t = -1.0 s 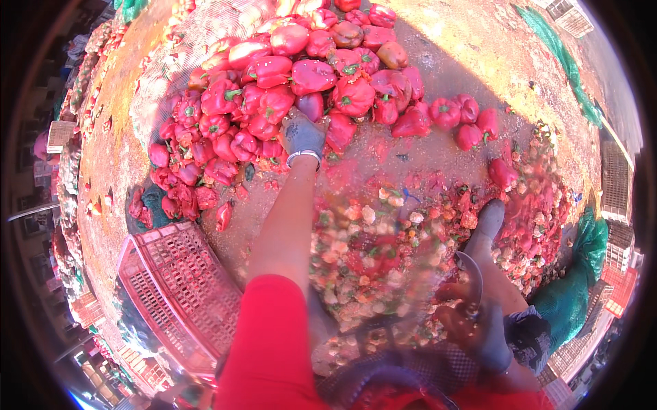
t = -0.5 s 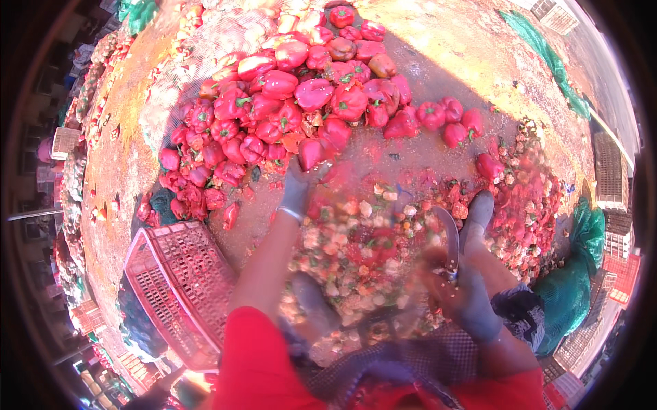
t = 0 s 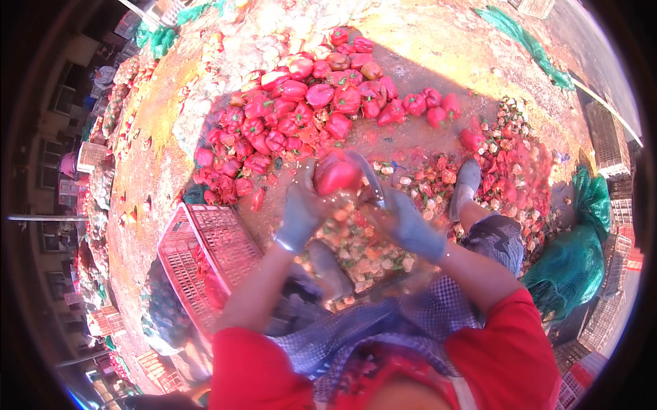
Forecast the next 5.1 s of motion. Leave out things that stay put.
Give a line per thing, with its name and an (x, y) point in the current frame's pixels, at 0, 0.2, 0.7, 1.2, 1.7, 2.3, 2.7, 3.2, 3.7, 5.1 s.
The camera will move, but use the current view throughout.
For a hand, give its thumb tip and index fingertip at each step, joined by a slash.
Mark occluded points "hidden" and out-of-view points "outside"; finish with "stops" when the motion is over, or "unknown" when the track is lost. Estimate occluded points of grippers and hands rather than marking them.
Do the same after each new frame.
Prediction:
red bell pepper: (337, 174) (338, 181) (322, 161) (346, 162) (357, 175) (364, 189) (359, 187) (353, 191) (320, 196) (355, 196)
curved knife: (371, 178) (367, 180) (354, 189) (381, 156) (390, 152) (413, 139) (404, 138) (372, 157) (406, 129) (362, 168)
left hand: (357, 200)/(323, 160) (358, 201)/(320, 166) (336, 170)/(312, 152) (340, 167)/(336, 153) (348, 183)/(352, 175) (346, 196)/(357, 172) (337, 182)/(354, 162) (361, 198)/(343, 172) (315, 186)/(312, 174) (337, 169)/(352, 171)
right hand: (365, 208)/(364, 194) (365, 212)/(366, 199) (361, 216)/(362, 207) (365, 189)/(378, 162) (369, 193)/(374, 177) (383, 194)/(385, 190) (379, 195)/(384, 193) (367, 198)/(365, 169) (374, 173)/(378, 151) (356, 219)/(360, 193)

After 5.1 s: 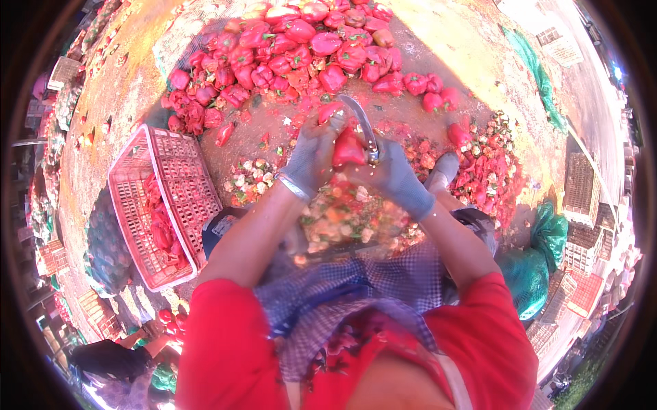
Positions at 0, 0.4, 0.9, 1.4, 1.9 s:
red bell pepper: (348, 150) (350, 145) (347, 144) (333, 131) (347, 136)
curved knife: (364, 123) (372, 128) (377, 128) (434, 105) (366, 133)
left hand: (338, 116)/(351, 124) (343, 111)/(355, 117) (340, 111)/(354, 123) (321, 93)/(345, 96) (340, 117)/(330, 101)
right hand: (344, 174)/(353, 149) (347, 179)/(356, 143) (348, 180)/(361, 144) (405, 134)/(384, 137) (354, 169)/(359, 149)

